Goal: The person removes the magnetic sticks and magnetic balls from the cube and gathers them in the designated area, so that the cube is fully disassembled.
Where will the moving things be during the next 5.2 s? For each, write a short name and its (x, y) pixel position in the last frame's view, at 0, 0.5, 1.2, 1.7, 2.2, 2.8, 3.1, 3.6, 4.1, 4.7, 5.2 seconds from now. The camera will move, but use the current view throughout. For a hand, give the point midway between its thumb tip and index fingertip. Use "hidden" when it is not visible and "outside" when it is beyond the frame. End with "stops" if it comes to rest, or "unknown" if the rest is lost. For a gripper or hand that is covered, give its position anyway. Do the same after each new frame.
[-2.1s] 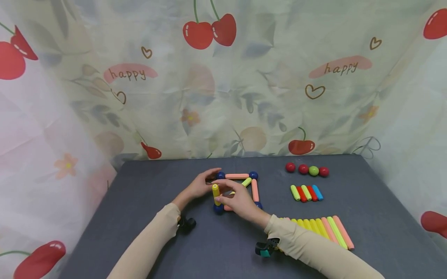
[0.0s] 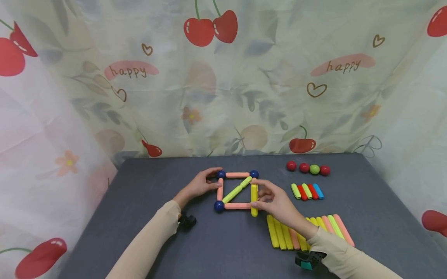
long yellow magnetic stick: (254, 200) (265, 218) (266, 227) (266, 231) stops
left hand: (223, 174) (223, 175) (223, 175) (223, 174) (223, 174) (223, 174) (223, 175) (222, 175) (222, 177) (224, 183) unknown
right hand: (250, 191) (259, 207) (260, 214) (260, 217) (261, 217) (261, 216) (260, 207) (256, 201) stops

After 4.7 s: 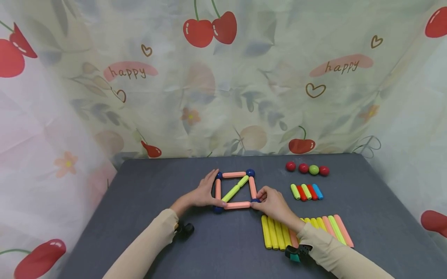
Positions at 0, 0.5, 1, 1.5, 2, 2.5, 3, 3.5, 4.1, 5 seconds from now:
dark blue magnetic ball: (256, 203) (256, 202) (262, 195) (306, 164) (336, 165) (333, 170) (332, 170) (334, 173) stops
right hand: (254, 199) (253, 199) (259, 193) (302, 161) (331, 161) (329, 166) (328, 166) (328, 160) (245, 192) (226, 204)

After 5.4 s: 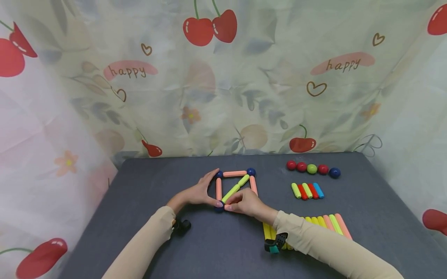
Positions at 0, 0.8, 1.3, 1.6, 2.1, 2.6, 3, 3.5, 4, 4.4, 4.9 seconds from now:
long pink magnetic stick: hidden (245, 209) (256, 214) (260, 220) (261, 226) (260, 231) stops
dark blue magnetic ball: (219, 208) (219, 208) (219, 208) (219, 208) (219, 208) (219, 208) (219, 208) (219, 208) (220, 207) (234, 204) (244, 201)
long pink magnetic stick: (219, 189) (219, 189) (219, 189) (219, 189) (219, 189) (219, 189) (219, 189) (219, 189) (218, 191) (221, 194) (226, 201)
magnetic stick-and-ball frame: (230, 184) (230, 184) (230, 184) (230, 184) (230, 184) (230, 184) (230, 184) (230, 184) (229, 185) (225, 181) (219, 185)
right hand: (225, 203) (231, 198) (247, 197) (255, 202) (256, 208) (255, 212) (255, 212) (228, 198) (220, 200) (231, 200) (240, 195)

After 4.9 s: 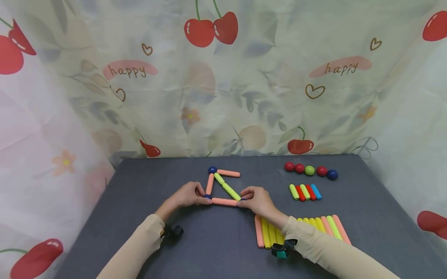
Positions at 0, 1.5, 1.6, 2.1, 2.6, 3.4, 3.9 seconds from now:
dark blue magnetic ball: (242, 201) (246, 200) (247, 200) (247, 199) (247, 200) (259, 187) (279, 160)
left hand: (208, 196) (212, 172) stops
right hand: (238, 196) (240, 196) (239, 196) (240, 195) (241, 197) (254, 181) (274, 158)

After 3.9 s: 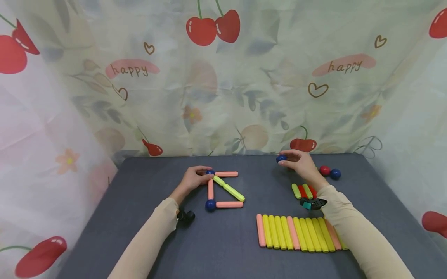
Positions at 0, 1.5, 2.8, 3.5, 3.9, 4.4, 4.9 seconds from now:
right hand: (277, 157) (279, 160) (265, 155) (227, 189) (217, 201) (217, 202) (219, 199)

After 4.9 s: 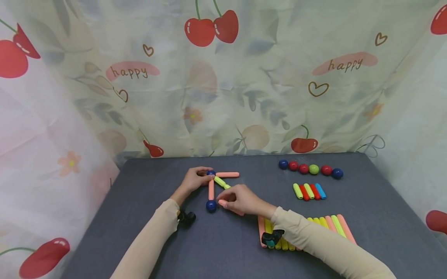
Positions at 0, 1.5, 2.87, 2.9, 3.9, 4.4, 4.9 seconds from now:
long pink magnetic stick: (231, 208) (255, 226) (256, 230) stops
long lime-green magnetic stick: (228, 187) (228, 187) (228, 187) (228, 187) (236, 194) (236, 195) (238, 200)
right hand: (220, 199) (250, 210) (247, 199) (246, 197) (225, 185) (227, 184) (233, 187)

